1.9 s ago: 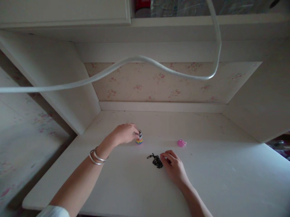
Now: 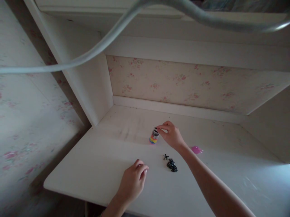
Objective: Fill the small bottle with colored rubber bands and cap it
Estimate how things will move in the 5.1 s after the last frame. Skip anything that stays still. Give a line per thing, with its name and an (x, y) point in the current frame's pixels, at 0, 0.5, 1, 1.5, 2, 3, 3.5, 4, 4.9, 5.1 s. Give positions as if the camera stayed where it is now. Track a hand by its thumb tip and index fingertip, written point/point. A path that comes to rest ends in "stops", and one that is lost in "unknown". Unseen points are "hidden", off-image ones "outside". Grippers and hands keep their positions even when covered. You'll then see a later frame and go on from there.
black rubber band: hidden hidden hidden hidden (158, 154) (158, 154) (153, 150) (158, 129) hidden hidden
left hand: (144, 170)/(149, 172) (145, 170)/(149, 171) (162, 166)/(163, 166) (165, 157)/(165, 159) (158, 130)/(157, 129) (146, 158)/(147, 157) (143, 166)/(146, 169) (143, 167)/(146, 168) (146, 167)/(149, 170) (157, 164)/(159, 166)
right hand: (158, 129)/(156, 128) (167, 129)/(164, 130) (181, 157)/(177, 158) (180, 159)/(177, 159) (180, 159)/(176, 160) (163, 158)/(161, 158) (157, 149)/(156, 152) (161, 129)/(160, 131) (175, 139)/(172, 141) (179, 153)/(176, 156)

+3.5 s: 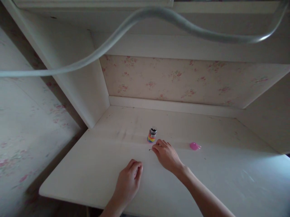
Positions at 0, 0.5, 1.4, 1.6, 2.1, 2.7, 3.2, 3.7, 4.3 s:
black rubber band: (150, 149) (154, 128) hidden hidden hidden hidden hidden hidden hidden
black rubber band: (164, 154) (164, 154) (164, 154) (164, 154) (166, 155) (157, 131) hidden hidden hidden
left hand: (141, 166)/(144, 169) (141, 167)/(144, 168) (144, 167)/(147, 169) (155, 163)/(157, 164) (163, 153)/(163, 154) (156, 133)/(157, 133) (152, 127)/(154, 127) (150, 133)/(154, 131) (167, 167)/(167, 165)
right hand: (155, 148)/(154, 150) (158, 127)/(157, 129) (172, 137)/(170, 139) (176, 151)/(174, 153) (174, 159)/(171, 159) (175, 158)/(170, 158) (176, 158)/(172, 160) (175, 160)/(171, 160) (177, 159)/(173, 160)

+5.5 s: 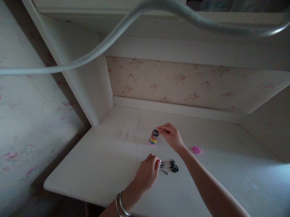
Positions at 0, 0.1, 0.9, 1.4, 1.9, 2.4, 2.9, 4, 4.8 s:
black rubber band: hidden hidden hidden (163, 162) (163, 162) (163, 162) (163, 162) (163, 150) (158, 128)
left hand: (158, 160)/(160, 164) (158, 160)/(160, 163) (159, 161)/(161, 166) (159, 160)/(161, 164) (157, 138)/(157, 139) (158, 130)/(158, 131) (150, 133)/(152, 132) (146, 170)/(149, 171) (145, 170)/(149, 170)
right hand: (158, 129)/(157, 129) (158, 129)/(157, 129) (158, 129)/(156, 133) (168, 128)/(165, 131) (188, 154)/(184, 156) (185, 154)/(184, 160) (186, 155)/(183, 160) (165, 150)/(163, 153) (161, 128)/(158, 128)

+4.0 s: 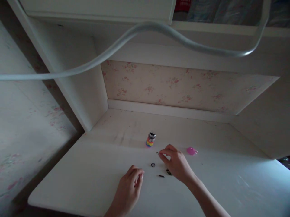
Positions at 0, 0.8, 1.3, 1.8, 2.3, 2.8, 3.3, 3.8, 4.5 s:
black rubber band: (158, 153) (153, 131) hidden hidden hidden hidden hidden hidden hidden
black rubber band: (153, 165) (153, 165) (153, 165) (153, 165) (155, 165) (155, 135) hidden hidden hidden
black rubber band: (161, 176) (161, 176) (161, 176) (161, 176) (161, 176) (161, 176) (161, 176) (163, 171) (154, 132)
left hand: (142, 175)/(145, 175) (141, 175)/(145, 175) (142, 175)/(145, 175) (142, 175)/(146, 175) (152, 166)/(153, 167) (152, 137)/(152, 137) (153, 132)/(153, 133) (147, 162)/(148, 163) (144, 179)/(147, 182)
right hand: (161, 153)/(159, 155) (156, 130)/(153, 131) (156, 134)/(150, 135) (168, 141)/(162, 140) (170, 185)/(165, 181) (168, 180)/(164, 178) (170, 178)/(165, 179) (171, 172)/(166, 170) (157, 132)/(155, 133)

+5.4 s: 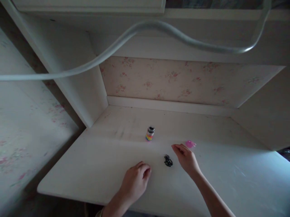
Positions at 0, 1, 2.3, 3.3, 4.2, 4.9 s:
black rubber band: hidden hidden hidden (175, 148) (152, 127) hidden
left hand: (149, 169)/(151, 173) (167, 163)/(167, 163) (150, 125)/(149, 127) (144, 155)/(146, 155) (144, 173)/(147, 174) (158, 174)/(161, 177)
right hand: (174, 147)/(172, 149) (177, 158)/(173, 160) (176, 164)/(172, 164) (177, 151)/(174, 151) (154, 127)/(153, 127) (178, 163)/(175, 163)

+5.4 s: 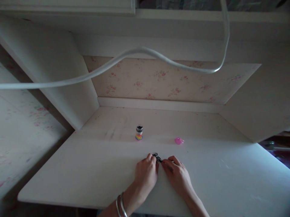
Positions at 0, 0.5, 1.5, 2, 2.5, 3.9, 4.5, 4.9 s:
black rubber band: hidden (164, 161) (165, 166) (164, 161) (162, 148) hidden hidden hidden
left hand: (155, 163)/(156, 164) (155, 160)/(156, 163) (136, 126)/(135, 126) (136, 125)/(137, 126) (132, 148)/(134, 148) (128, 166)/(132, 167) (142, 164)/(144, 164) (150, 155)/(151, 158)
right hand: (164, 163)/(162, 163) (168, 162)/(166, 165) (167, 163)/(167, 168) (168, 162)/(166, 164) (165, 149)/(163, 152) (143, 121)/(141, 126) (166, 155)/(163, 157) (168, 167)/(165, 167)

